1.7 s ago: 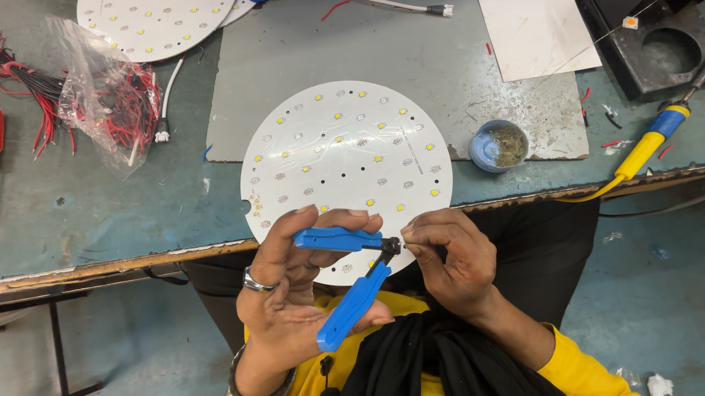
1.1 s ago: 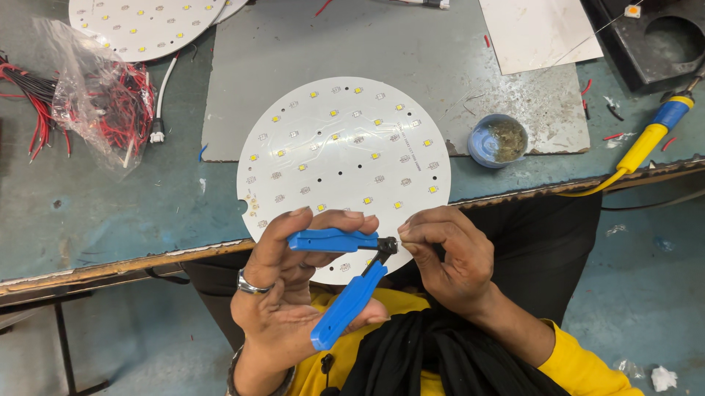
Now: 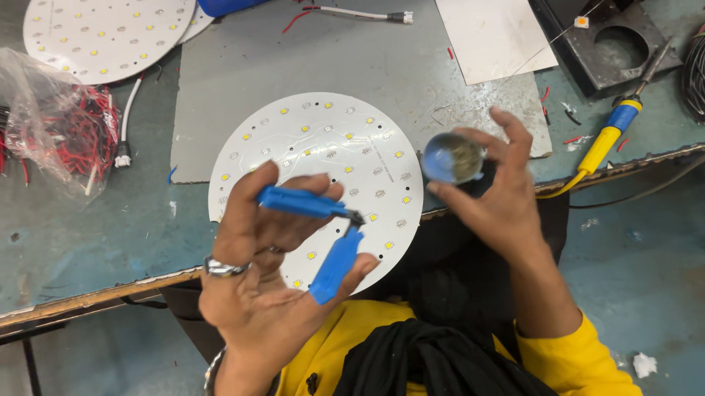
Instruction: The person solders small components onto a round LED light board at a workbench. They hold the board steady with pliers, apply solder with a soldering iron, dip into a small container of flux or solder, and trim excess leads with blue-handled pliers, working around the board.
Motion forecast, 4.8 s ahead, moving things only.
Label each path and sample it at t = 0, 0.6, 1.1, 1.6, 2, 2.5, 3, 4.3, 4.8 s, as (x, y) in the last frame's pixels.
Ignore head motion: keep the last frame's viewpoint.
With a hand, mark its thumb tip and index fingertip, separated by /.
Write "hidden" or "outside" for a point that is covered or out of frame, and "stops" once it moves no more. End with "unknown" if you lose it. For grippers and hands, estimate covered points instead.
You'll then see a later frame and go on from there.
blue-handled cutting pliers: (328, 225) (398, 191) (394, 189) (357, 191) (341, 211) (351, 235) (351, 262) (285, 251) (197, 265)
small blue flux container: (453, 158) (409, 211) (408, 212) (413, 207) (412, 215) (409, 220) (405, 226) (466, 150) (464, 135)
short thin wire lead: hidden hidden hidden hidden hidden hidden hidden (330, 219) (275, 234)
left hand: (374, 258)/(273, 163) (438, 226)/(362, 133) (434, 223)/(358, 129) (398, 227)/(314, 131) (374, 248)/(300, 146) (383, 270)/(326, 178) (380, 300)/(340, 211) (328, 284)/(240, 194) (241, 280)/(119, 222)
right hand: (432, 191)/(496, 111) (405, 241)/(474, 155) (402, 242)/(471, 155) (408, 240)/(477, 150) (408, 251)/(478, 147) (412, 255)/(467, 143) (412, 259)/(445, 139) (444, 185)/(523, 96) (609, 80)/(691, 44)

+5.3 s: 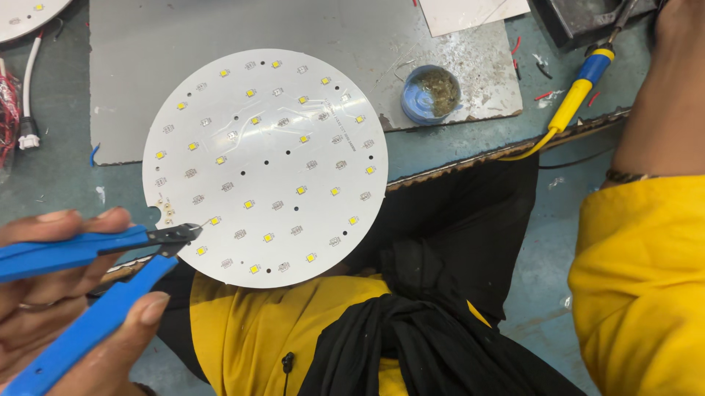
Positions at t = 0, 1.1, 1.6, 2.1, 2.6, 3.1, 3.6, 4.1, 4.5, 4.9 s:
blue-handled cutting pliers: (99, 273) (125, 264) (103, 274) (108, 276) (110, 271) (101, 263) (95, 271) (99, 269) (93, 270) (85, 273)
small blue flux container: (431, 95) (431, 95) (431, 93) (484, 66) (475, 70) stops
blue soldering iron: hidden (695, 72) (488, 74) (539, 64) (598, 82) outside (564, 14) (546, 3) (539, 0) outside
short thin wire lead: (206, 223) (206, 222) (180, 234) (189, 234) (187, 229) (189, 229) (195, 228) (191, 225) (187, 226) (181, 228)
left hand: (157, 286)/(67, 220) (169, 284)/(94, 225) (136, 304)/(83, 256) (145, 305)/(88, 252) (141, 301)/(88, 246) (175, 269)/outside (159, 281)/outside (161, 276)/(79, 230) (159, 280)/(73, 233) (154, 286)/(59, 234)
right hand: outside (653, 50)/(682, 28) (415, 126)/(487, 50) (465, 89)/(576, 26) (536, 69)/(587, 34) (597, 96)/(569, 102) (566, 3)/(570, 15) outside/(540, 3) outside/(526, 1) outside/(575, 1)

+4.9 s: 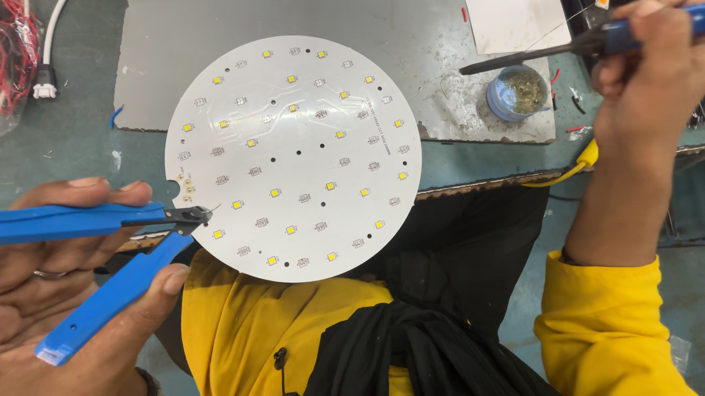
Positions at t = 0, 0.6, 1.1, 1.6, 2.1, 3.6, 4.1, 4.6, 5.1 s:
blue-handled cutting pliers: (112, 242) (113, 245) (113, 246) (114, 245) (112, 250) (84, 131) (61, 135) (68, 136) (72, 135)
blue soldering iron: (611, 37) (662, 53) (637, 53) (598, 61) (613, 68) (450, 98) (334, 90) (277, 103) (265, 111)
left hand: (180, 265)/(92, 195) (178, 260)/(93, 195) (179, 267)/(92, 200) (179, 267)/(95, 191) (167, 269)/(82, 202) (159, 166)/(13, 64) (134, 175)/outside (135, 171)/outside (130, 169)/outside
right hand: (652, 20)/(629, 44) (692, 34)/(670, 61) (646, 35)/(652, 39) (576, 47)/(578, 57) (619, 51)/(622, 59) (487, 90)/(473, 102) (346, 89)/(355, 87) (261, 96)/(283, 90) (238, 106)/(264, 104)

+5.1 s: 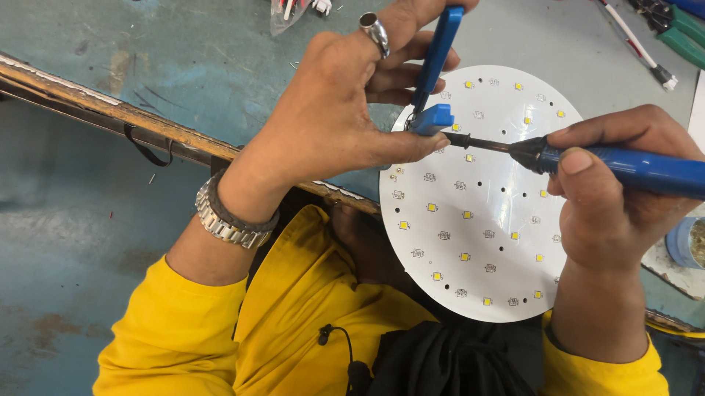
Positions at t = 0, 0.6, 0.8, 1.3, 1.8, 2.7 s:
blue-handled cutting pliers: (433, 88) (446, 89) (456, 89) (466, 90) (465, 94) (413, 83)
blue soldering iron: (589, 163) (585, 167) (589, 174) (592, 186) (600, 181) (597, 179)
left hand: (432, 140)/outside (448, 136)/outside (453, 133)/(487, 3) (465, 131)/(496, 10) (467, 140)/(494, 26) (419, 138)/(420, 9)
right hand: (579, 148)/(571, 150) (559, 151)/(561, 144) (551, 159)/(554, 151) (543, 166)/(552, 151) (560, 163)/(565, 149) (561, 166)/(561, 156)

